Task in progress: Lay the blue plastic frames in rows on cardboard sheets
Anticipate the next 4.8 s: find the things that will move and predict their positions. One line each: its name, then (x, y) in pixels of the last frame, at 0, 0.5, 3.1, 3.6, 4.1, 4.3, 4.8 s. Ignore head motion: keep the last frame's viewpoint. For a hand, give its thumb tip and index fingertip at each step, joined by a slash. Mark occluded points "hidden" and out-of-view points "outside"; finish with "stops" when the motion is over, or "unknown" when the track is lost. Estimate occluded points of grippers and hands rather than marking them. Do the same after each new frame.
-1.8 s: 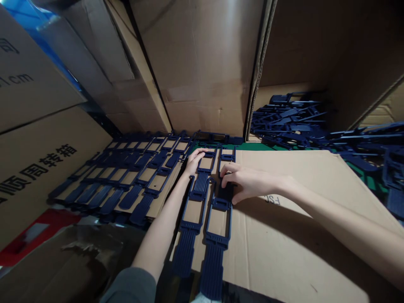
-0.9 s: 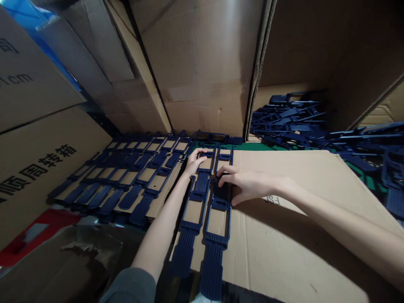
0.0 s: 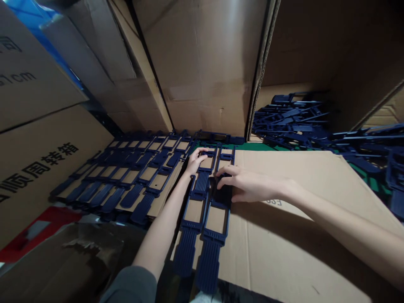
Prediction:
blue plastic frame with ribbed tab: hidden hidden hidden hidden (284, 131) (297, 121) (303, 120)
right hand: (233, 197)/(219, 191) (229, 220)/(226, 233) (246, 164)/(230, 149) (276, 133)/(272, 127) (280, 127)/(279, 126) (296, 116)/(295, 113) (293, 103)/(293, 97)

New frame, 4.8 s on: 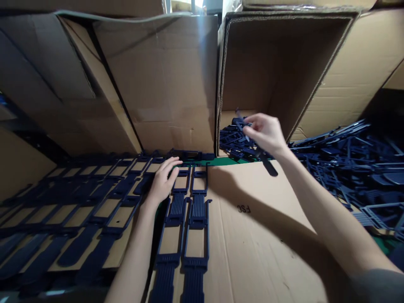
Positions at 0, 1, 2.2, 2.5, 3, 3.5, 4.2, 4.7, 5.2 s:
blue plastic frame with ribbed tab: (256, 141) (234, 183) (220, 184) stops
blue plastic frame with ribbed tab: hidden hidden hidden hidden (260, 152) (250, 154) (246, 181) (255, 184) (259, 181)
left hand: (177, 168)/(182, 164) (210, 171)/(210, 163) (212, 173)/(213, 165) (216, 176)/(214, 166) stops
right hand: (247, 129)/(246, 124) (234, 175)/(229, 177) (236, 162)/(233, 159) (248, 157)/(249, 161) (261, 149)/(256, 144) (256, 152)/(252, 148) (244, 170)/(235, 163) (251, 167)/(239, 168) (256, 168)/(251, 166)

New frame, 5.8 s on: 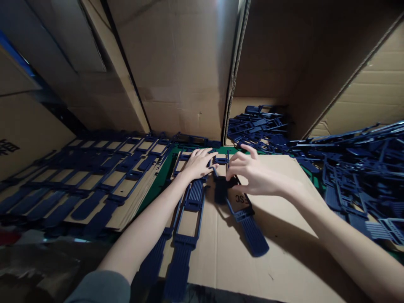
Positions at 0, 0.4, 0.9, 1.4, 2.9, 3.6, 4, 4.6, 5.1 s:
blue plastic frame with ribbed tab: (236, 205) (225, 216) (216, 228) (214, 227) stops
right hand: (235, 184)/(231, 182) (226, 201)/(221, 197) (221, 208)/(216, 206) (222, 196)/(216, 195) (222, 203)/(213, 173) (227, 221)/(214, 198) (228, 210)/(219, 207) (232, 200)/(223, 210) (264, 146)/(261, 144)

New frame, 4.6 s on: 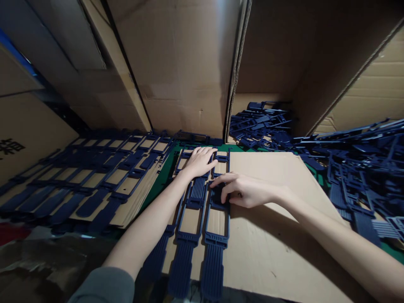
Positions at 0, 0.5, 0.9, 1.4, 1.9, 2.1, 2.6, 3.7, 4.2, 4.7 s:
blue plastic frame with ribbed tab: hidden hidden hidden hidden hidden hidden hidden (267, 143) (303, 121) (261, 181)
right hand: (234, 198)/(225, 207) (267, 143)/(264, 141) (261, 151)/(262, 155) (268, 145)/(264, 145) (272, 145)/(272, 142) (273, 145)/(272, 141) (257, 149)/(251, 144) (268, 138)/(265, 138) (318, 112)/(302, 123) (255, 142)/(259, 154)

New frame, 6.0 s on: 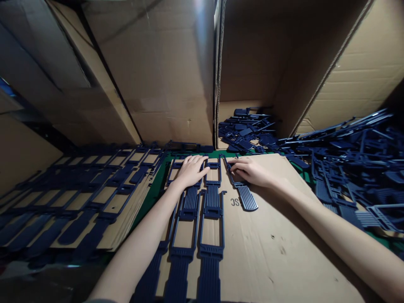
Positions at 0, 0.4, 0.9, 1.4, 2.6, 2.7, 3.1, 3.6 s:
blue plastic frame with ribbed tab: hidden hidden hidden hidden hidden (239, 144) (242, 140) (259, 152)
left hand: (208, 167)/(208, 158) (208, 168)/(208, 158) (208, 168)/(208, 158) (208, 167)/(208, 158) (230, 174)/(233, 162) (229, 174)/(233, 163) (232, 176)/(232, 159) (233, 179)/(233, 162)
right hand: (238, 170)/(231, 173) (235, 171)/(224, 168) (233, 173)/(223, 169) (235, 170)/(224, 168) (242, 150)/(238, 148) (240, 145)/(240, 140) (240, 144)/(242, 139) (258, 155)/(258, 152)

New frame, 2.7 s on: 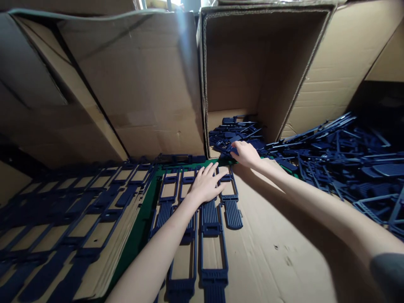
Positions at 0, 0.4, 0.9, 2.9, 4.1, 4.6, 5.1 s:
blue plastic frame with ribbed tab: (232, 152) (234, 148) (252, 160) (279, 231) (254, 265) (254, 263) (250, 259)
left hand: (225, 184)/(228, 172) (228, 187)/(227, 168) (229, 190)/(228, 172) (226, 186)/(232, 183) stops
right hand: (233, 154)/(232, 149) (232, 152)/(233, 147) (252, 164)/(251, 160) (243, 194)/(248, 202) (255, 213)/(247, 216) (251, 208)/(246, 212) (251, 205)/(244, 207)

